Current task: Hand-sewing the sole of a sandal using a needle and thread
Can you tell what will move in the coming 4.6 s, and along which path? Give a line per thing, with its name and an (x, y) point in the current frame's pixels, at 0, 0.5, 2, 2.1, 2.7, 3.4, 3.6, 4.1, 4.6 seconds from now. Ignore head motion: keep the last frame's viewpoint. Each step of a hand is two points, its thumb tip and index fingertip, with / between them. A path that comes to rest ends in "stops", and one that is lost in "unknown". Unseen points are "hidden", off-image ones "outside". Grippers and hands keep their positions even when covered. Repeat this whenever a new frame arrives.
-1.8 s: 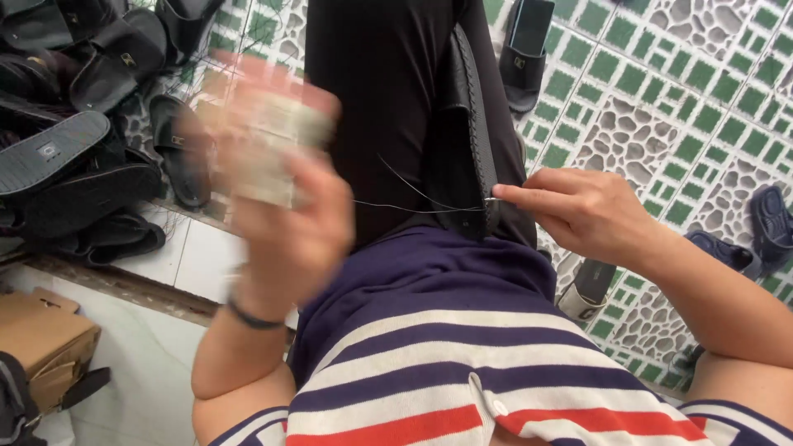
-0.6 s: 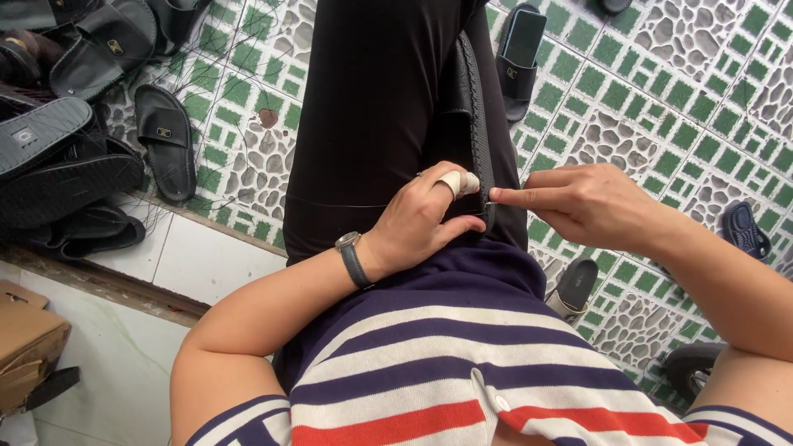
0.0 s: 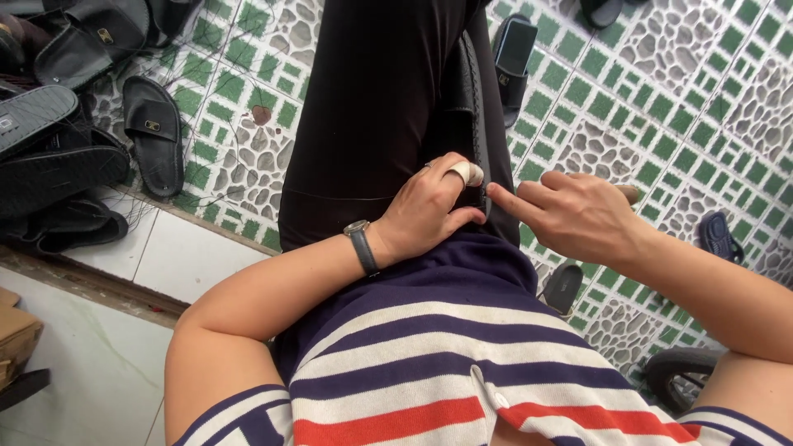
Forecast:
left hand: (483, 217)/(477, 180) (486, 224)/(480, 186) (498, 222)/(493, 145) (499, 223)/(494, 145) (498, 226)/(493, 150) (499, 235)/(492, 150) (494, 231)/(474, 182) (476, 230)/(457, 226) (470, 212)/(474, 175)
right hand: (536, 205)/(493, 182) (510, 202)/(492, 191) (535, 199)/(497, 188) (535, 202)/(497, 190) (537, 204)/(495, 190) (516, 202)/(492, 190) (513, 210)/(498, 195) (511, 206)/(500, 184) (506, 207)/(501, 192)

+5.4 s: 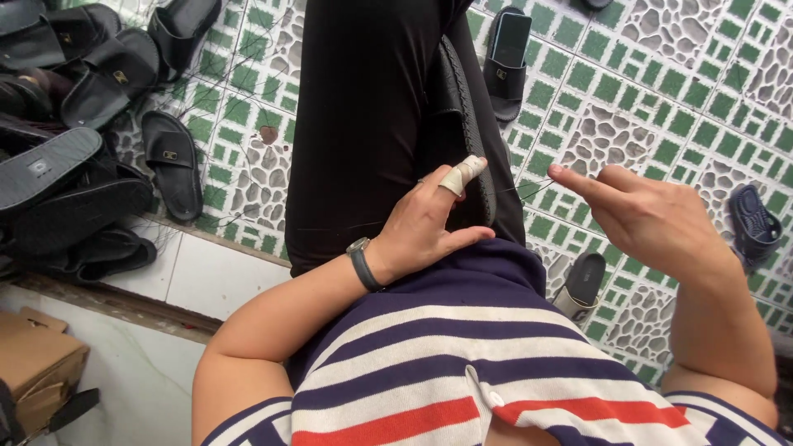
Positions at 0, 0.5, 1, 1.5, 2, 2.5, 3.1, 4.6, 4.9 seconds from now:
black slide sandal with stitched sole: (458, 129) (481, 134) (457, 138) (431, 133) (428, 134) (418, 141) (431, 148) (415, 151) (429, 142)
wooden-handled sewing awl: (564, 181) (524, 202) (482, 224) (440, 211) (437, 213) (446, 211) (455, 209) (433, 211) (454, 208)
black sewing thread: (527, 190) (479, 197) hidden hidden hidden hidden hidden hidden (388, 227)
left hand: (492, 233)/(480, 158) (462, 193)/(466, 187) (479, 229)/(468, 140) (424, 236)/(403, 154) (420, 243)/(398, 159) (422, 252)/(397, 166) (440, 262)/(404, 164) (415, 260)/(394, 172) (379, 244)/(371, 234)
right hand: (584, 198)/(554, 167) (534, 206)/(533, 185) (492, 222)/(464, 208) (459, 222)/(437, 196) (454, 220)/(427, 199) (438, 227)/(418, 191) (445, 226)/(454, 185) (429, 228)/(426, 195) (442, 219)/(450, 187)

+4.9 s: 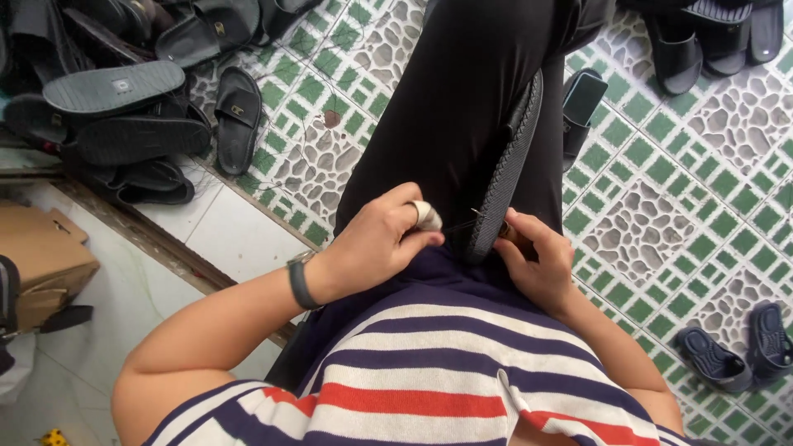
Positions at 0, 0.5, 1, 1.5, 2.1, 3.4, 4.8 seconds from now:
wooden-handled sewing awl: (511, 232) (507, 231) (502, 231) (516, 239) hidden (505, 236) (530, 255)
left hand: (443, 239)/(437, 229) (454, 202)/(457, 203) (473, 230)/(471, 225) (487, 233)/(470, 232) (504, 265)/(510, 218) (480, 238)/(491, 152) (510, 255)/(513, 156)
right hand: (496, 240)/(513, 212) (494, 239)/(507, 213) (492, 235)/(503, 210) (513, 250)/(505, 217) (509, 252)/(505, 225) (488, 243)/(493, 207) (525, 247)/(517, 231)

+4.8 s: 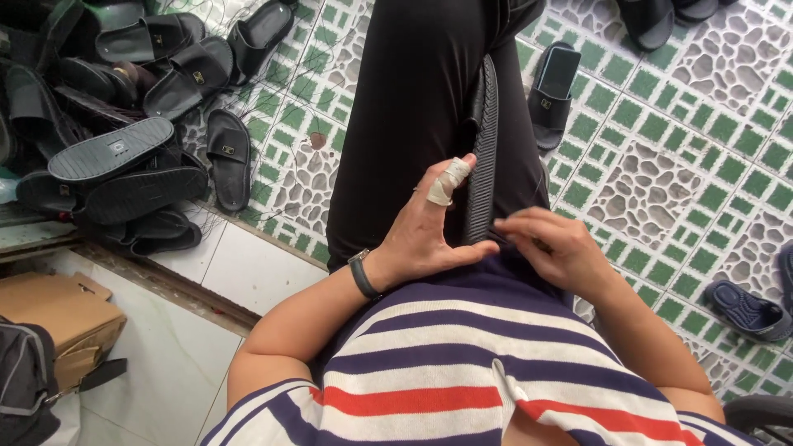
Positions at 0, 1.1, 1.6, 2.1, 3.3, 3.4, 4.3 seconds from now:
black slide sandal with stitched sole: (480, 149) (502, 113) (497, 109) (500, 111) (506, 107) (504, 108) (494, 19)
wooden-handled sewing awl: (518, 240) (556, 205) (550, 209) (551, 209) (556, 205) (555, 205) (551, 111)
left hand: (496, 246)/(475, 153) (495, 230)/(468, 152) (495, 220)/(463, 143) (494, 221)/(466, 146) (464, 178)/(468, 145) (464, 181)/(467, 148) (474, 203)/(476, 162)
right hand: (513, 234)/(502, 220) (540, 218)/(524, 177) (543, 230)/(519, 169) (549, 195)/(523, 175) (528, 213)/(531, 169) (526, 215)/(530, 170) (543, 63)/(544, 62)

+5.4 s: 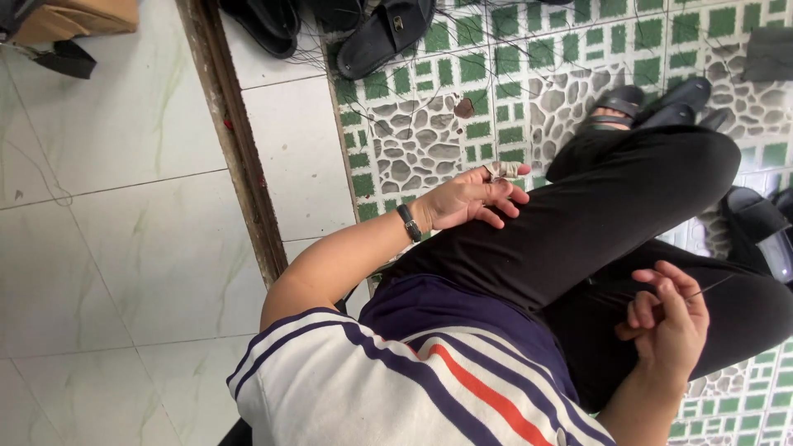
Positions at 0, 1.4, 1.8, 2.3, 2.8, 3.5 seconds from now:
wooden-handled sewing awl: (663, 307) (701, 382) (708, 402) outside (697, 433) (713, 415)
black slide sandal with gold emblem: (387, 32) (376, 63) (387, 63) (415, 101) (399, 126) (409, 150)
left hand: (502, 186)/(524, 170) (366, 108)/(332, 96) (379, 107)/(363, 111) (417, 115)/(409, 103) (404, 174)/(402, 156) (394, 154)/(388, 161)
right hand: (670, 280)/(667, 263) (738, 354)/(736, 341) (748, 371)/(745, 356) (750, 435)/(745, 421) (746, 400)/(741, 387) (753, 382)/(748, 370)

